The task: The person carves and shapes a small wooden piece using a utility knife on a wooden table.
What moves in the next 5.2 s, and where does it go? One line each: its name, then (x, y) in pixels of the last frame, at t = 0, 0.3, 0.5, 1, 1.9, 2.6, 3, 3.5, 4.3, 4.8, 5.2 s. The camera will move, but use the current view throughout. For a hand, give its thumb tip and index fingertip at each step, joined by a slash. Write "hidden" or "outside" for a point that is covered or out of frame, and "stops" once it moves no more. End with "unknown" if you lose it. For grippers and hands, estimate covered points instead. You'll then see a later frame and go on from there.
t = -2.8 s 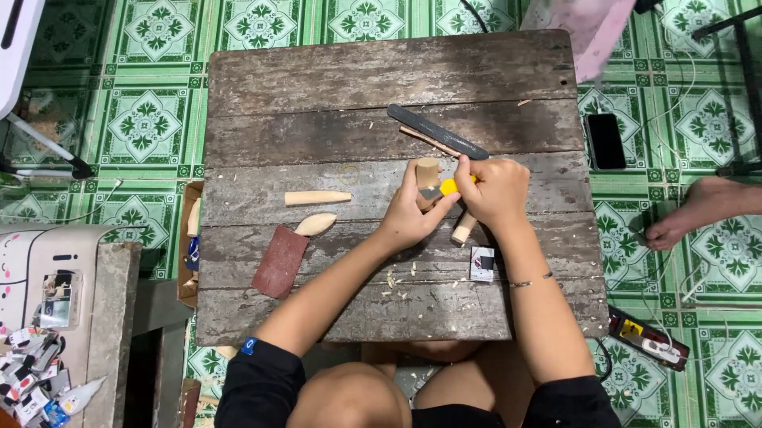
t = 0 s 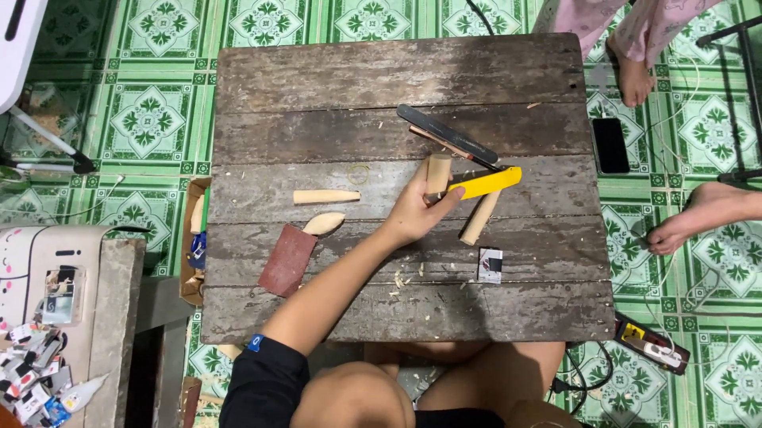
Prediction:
yellow utility knife: (476, 187) (477, 185) (478, 183) (457, 178) (459, 184) (458, 183) (465, 183) (460, 186) (462, 183) (463, 181) (460, 176)
left hand: (462, 186)/(450, 178) (464, 184)/(452, 175) (465, 185)/(454, 175) (456, 184)/(447, 173) (467, 197)/(452, 170) (465, 192)/(445, 160) (465, 196)/(448, 168) (467, 196)/(450, 164) (470, 193)/(451, 165) (467, 193)/(446, 172) (466, 187)/(445, 169)

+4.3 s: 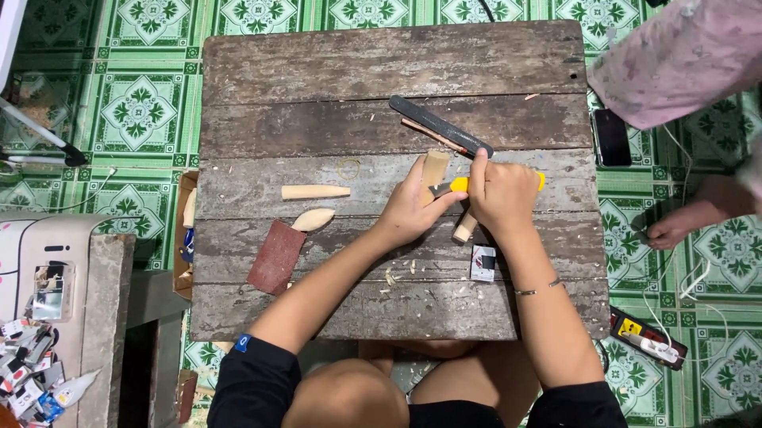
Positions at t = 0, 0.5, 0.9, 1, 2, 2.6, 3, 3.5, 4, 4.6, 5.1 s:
left hand: (468, 196)/(449, 167) (465, 196)/(443, 173) (464, 189)/(443, 171) (459, 197)/(437, 163) (465, 198)/(445, 167) (465, 192)/(451, 171) (462, 193)/(445, 172) (439, 179)/(450, 152) (462, 195)/(453, 172) (455, 190)/(438, 137) (454, 183)/(435, 135)
right hand: (479, 154)/(487, 193) (483, 152)/(485, 191) (478, 153)/(478, 192) (468, 160)/(479, 197) (462, 158)/(473, 198) (481, 153)/(481, 196) (484, 148)/(478, 195) (485, 149)/(491, 199) (481, 155)/(486, 198) (473, 151)/(475, 186) (473, 151)/(483, 184)

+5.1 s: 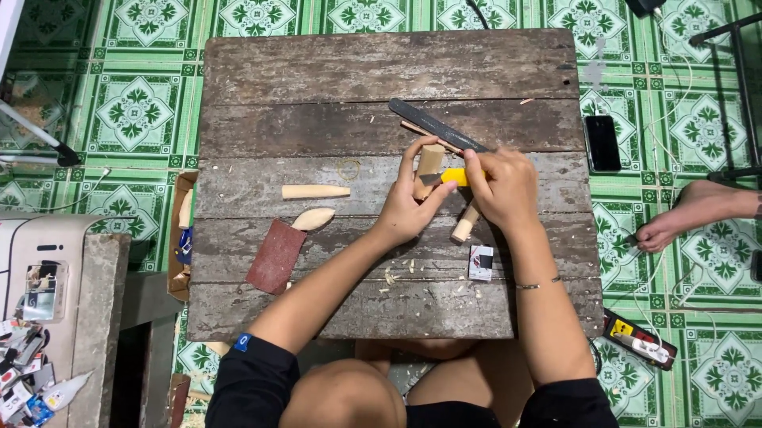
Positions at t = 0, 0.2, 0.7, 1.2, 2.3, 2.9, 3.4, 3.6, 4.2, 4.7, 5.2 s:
left hand: (451, 183)/(433, 136) (456, 189)/(437, 141) (455, 186)/(432, 145) (464, 188)/(443, 163) (467, 193)/(447, 168) (465, 188)/(443, 181) (465, 176)/(433, 188) (464, 178)/(432, 193) (451, 199)/(444, 176) (456, 196)/(446, 165) (461, 191)/(445, 171)
right hand: (469, 152)/(479, 184) (472, 158)/(487, 196) (478, 155)/(486, 195) (479, 158)/(487, 198) (481, 157)/(493, 196) (484, 155)/(485, 198) (484, 154)/(483, 193) (485, 152)/(479, 191) (468, 156)/(478, 197) (474, 158)/(476, 199) (474, 157)/(475, 197)

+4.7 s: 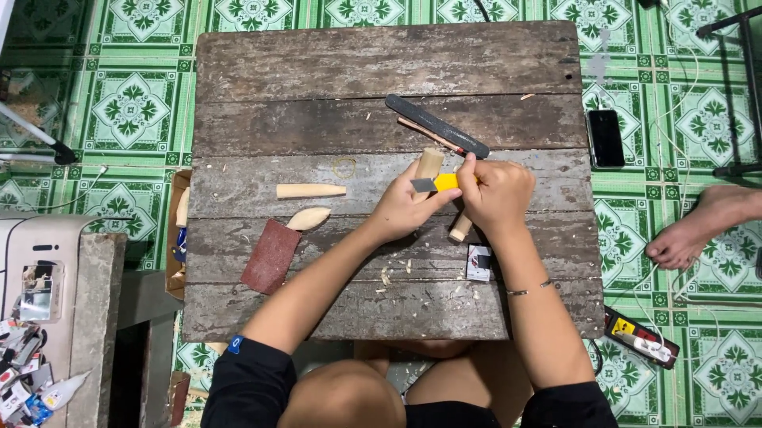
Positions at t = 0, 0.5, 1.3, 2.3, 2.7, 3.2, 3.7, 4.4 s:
yellow utility knife: (448, 182) (449, 177) (450, 180) (454, 176) (453, 175) (462, 170) (446, 181) (450, 179)
left hand: (455, 193)/(445, 161) (460, 188)/(444, 168) (455, 192)/(442, 165) (462, 185)/(439, 181) (466, 181)/(437, 184) (464, 184)/(438, 179) (453, 194)/(437, 166) (457, 190)/(438, 188)
right hand: (473, 155)/(475, 196) (474, 153)/(474, 194) (481, 153)/(484, 197) (485, 153)/(481, 189) (488, 153)/(479, 188) (496, 146)/(486, 190) (472, 152)/(478, 197) (481, 154)/(481, 196)

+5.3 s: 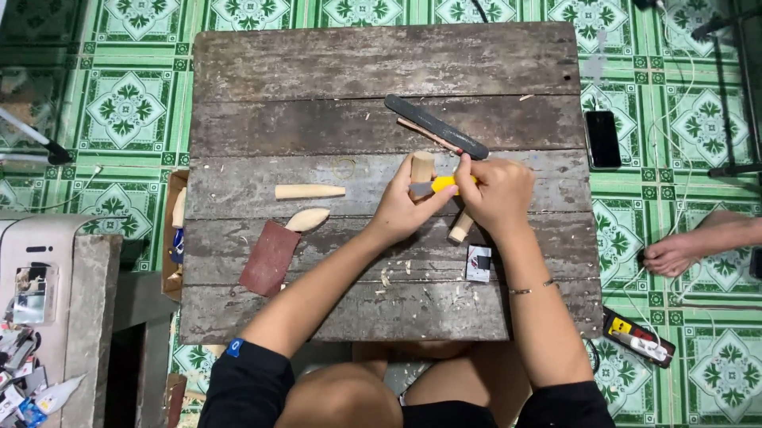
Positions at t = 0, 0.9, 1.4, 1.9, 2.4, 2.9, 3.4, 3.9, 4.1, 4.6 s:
yellow utility knife: (445, 183) (452, 181) (452, 170) (449, 183) (452, 179) (467, 164) (445, 184) (452, 183) (452, 182) (453, 176)
left hand: (456, 191)/(438, 172) (460, 194)/(432, 179) (458, 175)/(427, 185) (458, 193)/(438, 167) (462, 190)/(435, 182) (413, 167)/(421, 158) (453, 193)/(440, 149) (466, 190)/(444, 162) (467, 191)/(444, 169) (459, 184)/(437, 170)
right hand: (464, 157)/(477, 194) (479, 153)/(483, 193) (479, 148)/(477, 189) (474, 155)/(485, 197) (484, 152)/(484, 196) (495, 145)/(491, 189) (465, 156)/(480, 194) (476, 155)/(486, 196) stops

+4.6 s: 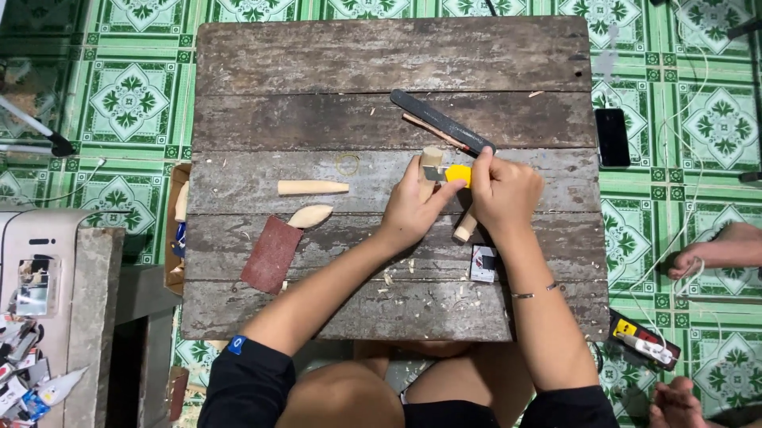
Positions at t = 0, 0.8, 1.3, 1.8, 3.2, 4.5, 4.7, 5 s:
right hand: (490, 152)/(489, 197) (489, 153)/(488, 194) (491, 152)/(486, 190) (478, 149)/(487, 192) (490, 150)/(487, 190) (476, 148)/(483, 191) (471, 151)/(484, 191) (479, 150)/(489, 194)

